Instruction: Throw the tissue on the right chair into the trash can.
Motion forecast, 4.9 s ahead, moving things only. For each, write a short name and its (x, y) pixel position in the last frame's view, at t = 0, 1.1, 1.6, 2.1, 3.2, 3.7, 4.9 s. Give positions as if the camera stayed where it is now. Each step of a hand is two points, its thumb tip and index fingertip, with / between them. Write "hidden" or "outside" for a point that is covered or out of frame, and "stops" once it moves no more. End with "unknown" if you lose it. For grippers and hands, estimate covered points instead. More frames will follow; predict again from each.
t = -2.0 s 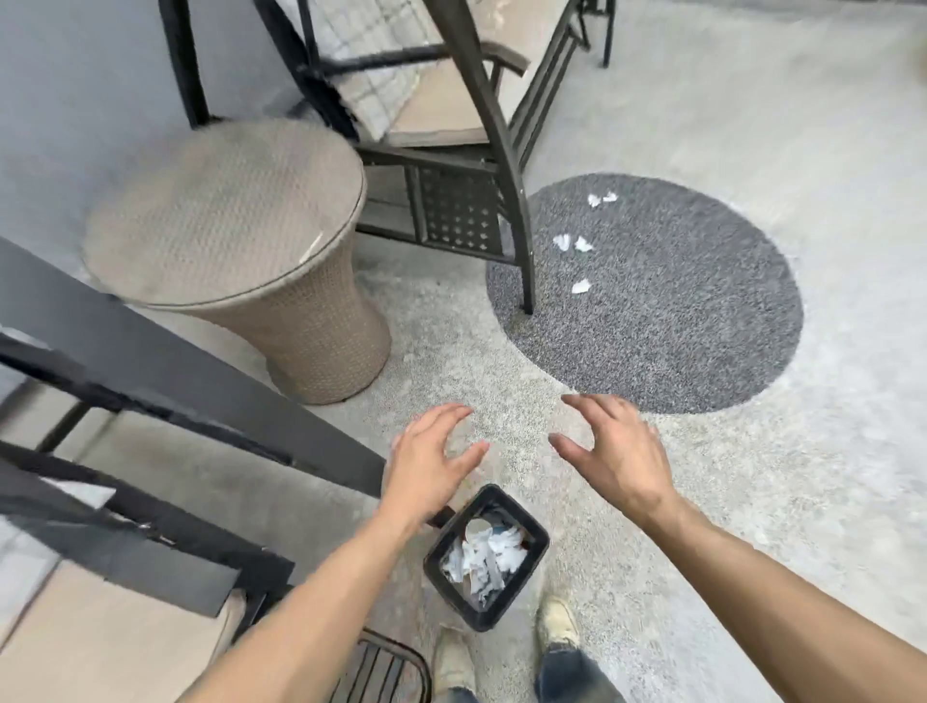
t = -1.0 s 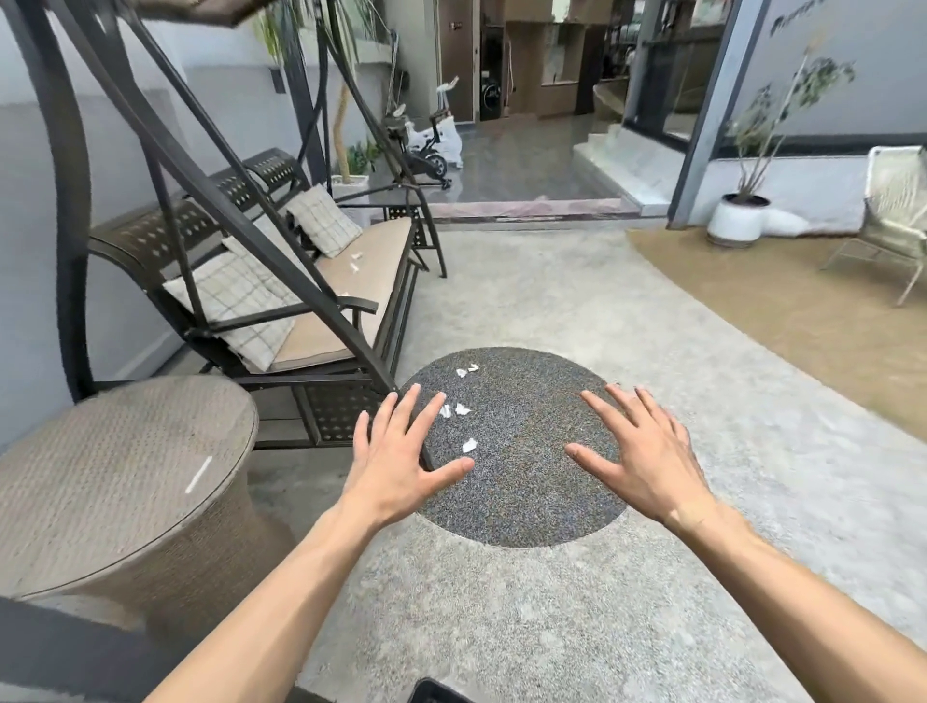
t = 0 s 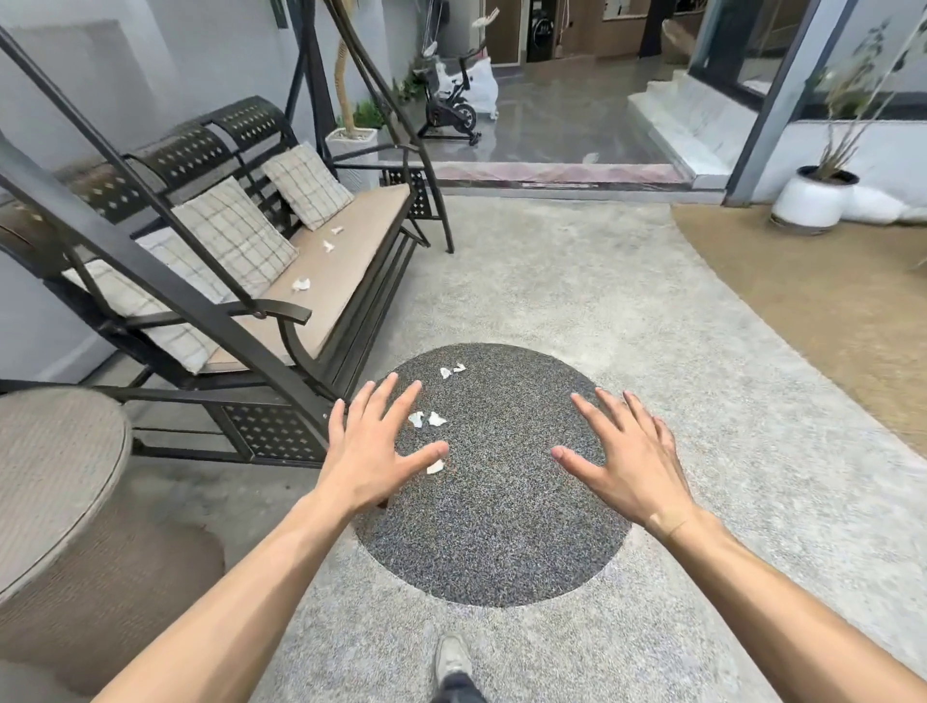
left hand: (444, 437)/(416, 373) (477, 230)/(451, 210) (471, 219)/(443, 204) (426, 210)/(396, 206) (359, 201)/(333, 207) (313, 225)/(292, 236) (295, 305)/(296, 306)
right hand: (553, 442)/(574, 385) (539, 229)/(542, 211) (519, 208)/(517, 194) (455, 200)/(448, 191) (374, 182)/(360, 177) (330, 208)/(318, 205) (305, 281)/(304, 284)

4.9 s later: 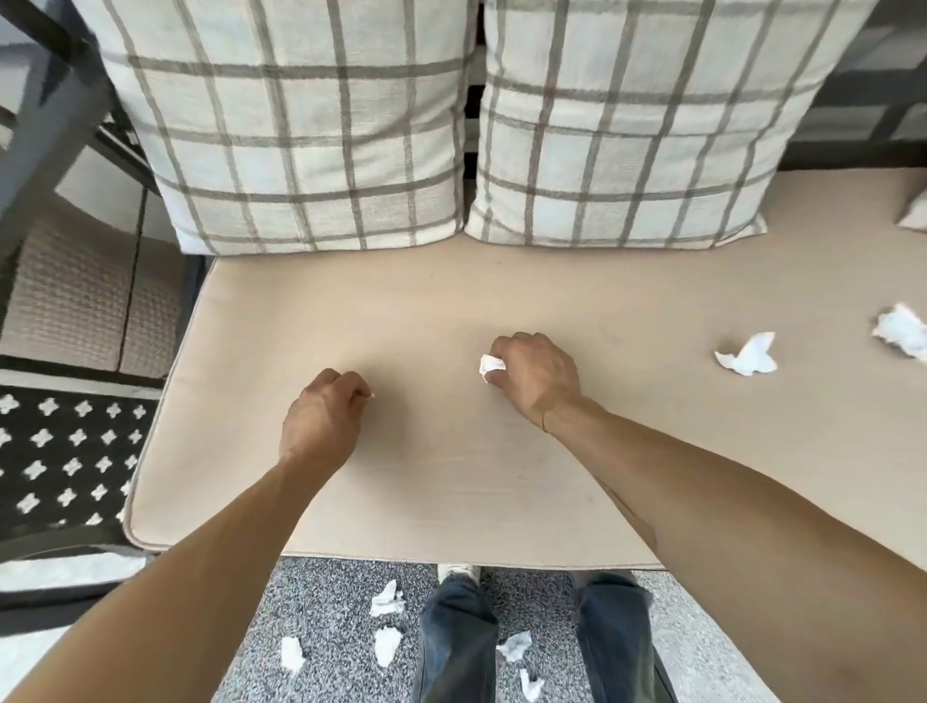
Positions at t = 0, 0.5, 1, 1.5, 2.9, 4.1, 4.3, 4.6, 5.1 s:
small white tissue scrap: (369, 394) (612, 347) hidden hidden hidden hidden hidden hidden hidden
crumpled white tissue: (491, 365) (705, 326) (911, 348) (915, 336) hidden hidden hidden hidden hidden
crumpled white tissue: (902, 330) (902, 330) outside (910, 315) hidden hidden hidden hidden hidden
left hand: (358, 392)/(367, 392) (609, 350)/(625, 342) (736, 366)/(758, 334) (732, 363)/(738, 357) unknown
right hand: (495, 365)/(496, 361) (712, 327)/(709, 317) (907, 354)/(892, 351) outside/(896, 336) unknown

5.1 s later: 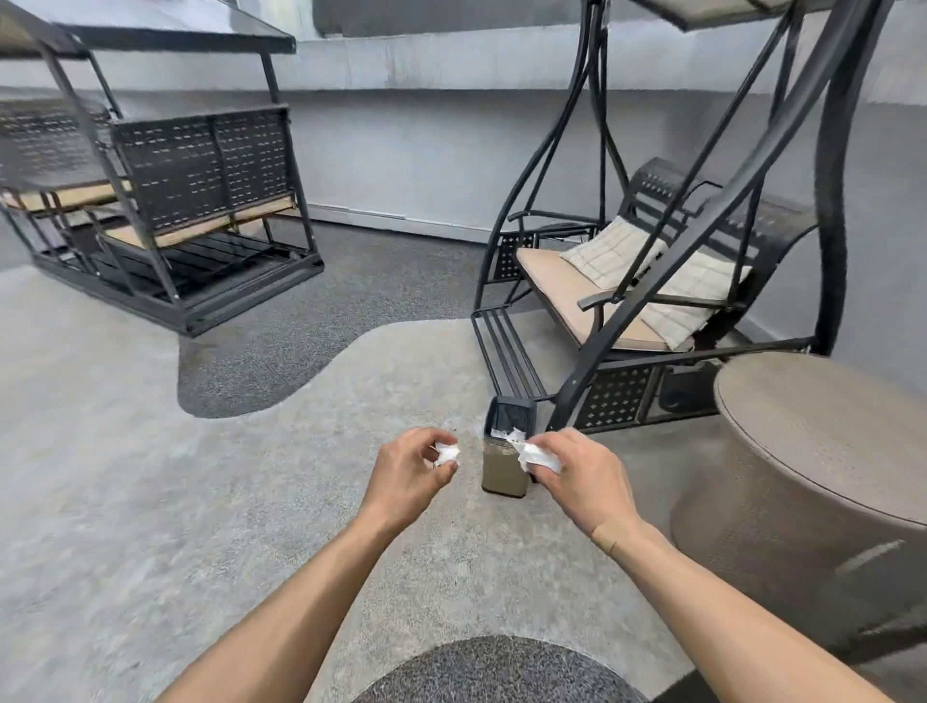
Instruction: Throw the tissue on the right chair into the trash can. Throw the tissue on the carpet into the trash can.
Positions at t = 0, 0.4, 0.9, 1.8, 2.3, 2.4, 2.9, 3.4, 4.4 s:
crumpled white tissue: (537, 455) (547, 353) (519, 300) (543, 277) (537, 324) (535, 340) (518, 410) hidden hidden
crumpled white tissue: (446, 454) (470, 349) (459, 292) (509, 261) (511, 315) (508, 332) (501, 404) hidden hidden
left hand: (454, 461)/(455, 440) (475, 356)/(476, 341) (463, 300)/(466, 285) (514, 268)/(515, 259) (513, 318)/(515, 313) (510, 335)/(512, 331) (500, 403)/(501, 403) (497, 410)/(502, 407) (536, 286)/(545, 274)
right hand: (528, 460)/(527, 441) (542, 356)/(541, 343) (514, 304)/(514, 295) (537, 279)/(540, 274) (534, 325)/(535, 324) (530, 342)/(531, 340) (515, 410)/(520, 409) (513, 415)/(520, 412) (550, 289)/(566, 281)

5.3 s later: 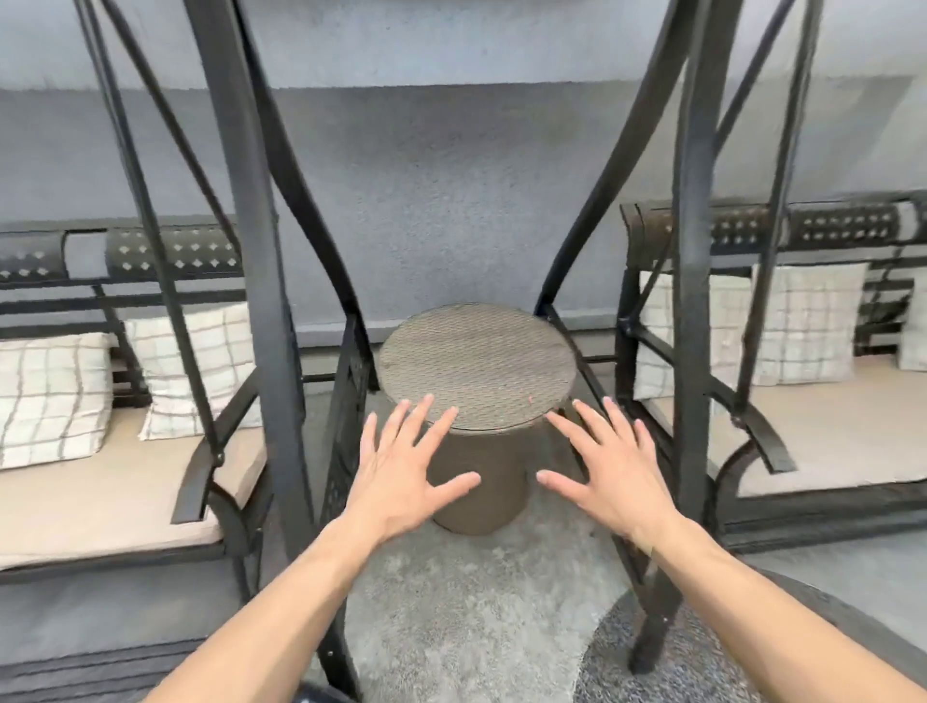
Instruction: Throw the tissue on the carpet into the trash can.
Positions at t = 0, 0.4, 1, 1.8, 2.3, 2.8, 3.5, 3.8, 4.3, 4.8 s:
white tissue piece: hidden outside outside outside outside outside outside (771, 698) (771, 679) (814, 678)
white tissue piece: hidden (773, 666) (773, 666) (773, 666) (773, 666) (773, 666) (773, 666) (773, 666) (782, 668) (827, 675)
left hand: (474, 473)/(450, 405) (756, 500)/(731, 420) outside outside outside (805, 686)/(808, 662) outside (764, 689)/(764, 692) (767, 671)/(775, 673) (815, 672)/(821, 675)
right hand: (542, 473)/(554, 412) (863, 546)/(884, 483) outside outside outside outside/(875, 695) outside/(788, 695) outside/(808, 700) outside outside

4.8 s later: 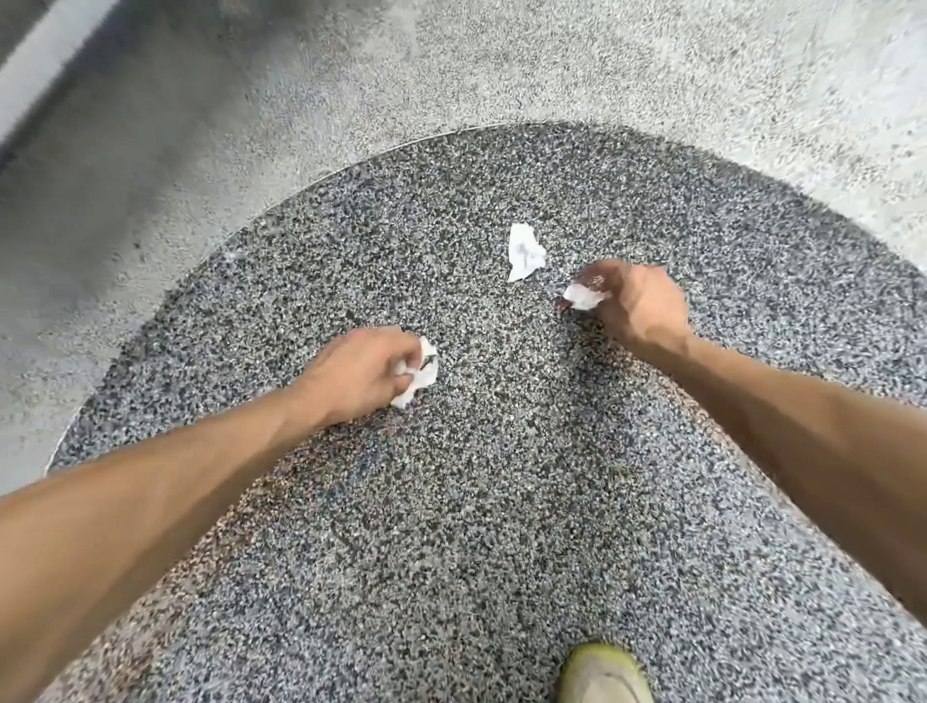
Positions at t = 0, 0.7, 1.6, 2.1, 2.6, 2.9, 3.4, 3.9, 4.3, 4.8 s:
white tissue piece: (584, 297) (600, 312) hidden hidden hidden hidden hidden hidden hidden hidden
left hand: (407, 376)/(415, 373) (501, 268)/(521, 257) unknown
right hand: (614, 301)/(579, 277) (608, 318)/(600, 302) unknown

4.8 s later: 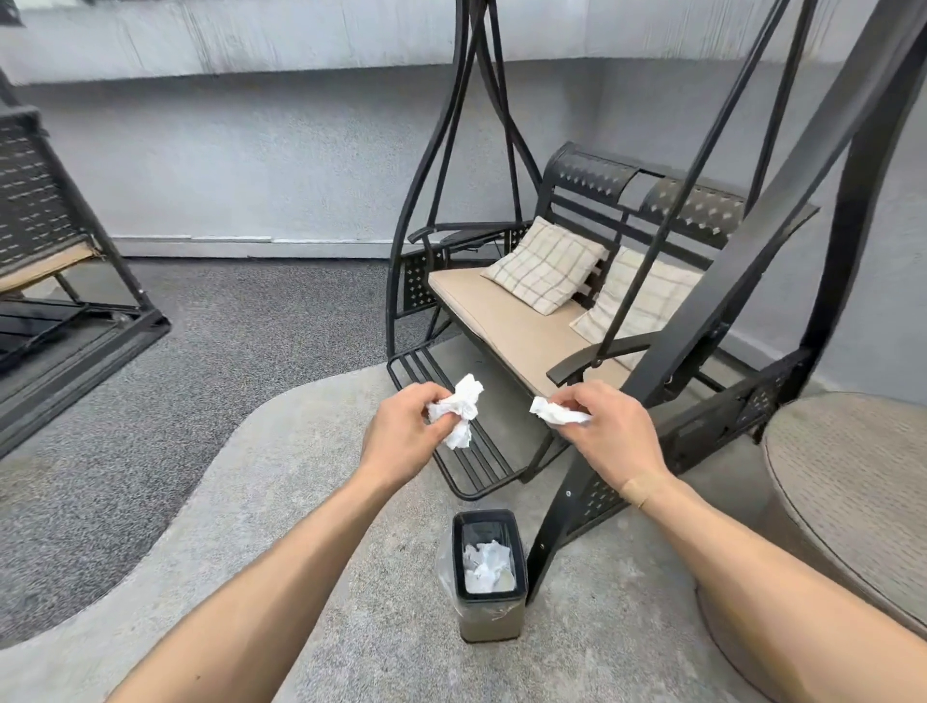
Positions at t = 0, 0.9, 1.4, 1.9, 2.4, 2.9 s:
white tissue piece: (558, 412) (501, 353) (505, 410) (508, 508) (501, 556) hidden
white tissue piece: (461, 406) (451, 343) (468, 404) (476, 498) (478, 551) hidden
left hand: (456, 415)/(455, 405) (449, 351)/(450, 345) (466, 409)/(466, 404) (469, 498)/(466, 496) (473, 552)/(470, 550) (481, 550)/(476, 546)
right hand: (555, 421)/(550, 404) (500, 364)/(495, 351) (505, 417)/(500, 406) (507, 514)/(503, 502) (499, 556)/(501, 551) (492, 549)/(498, 544)

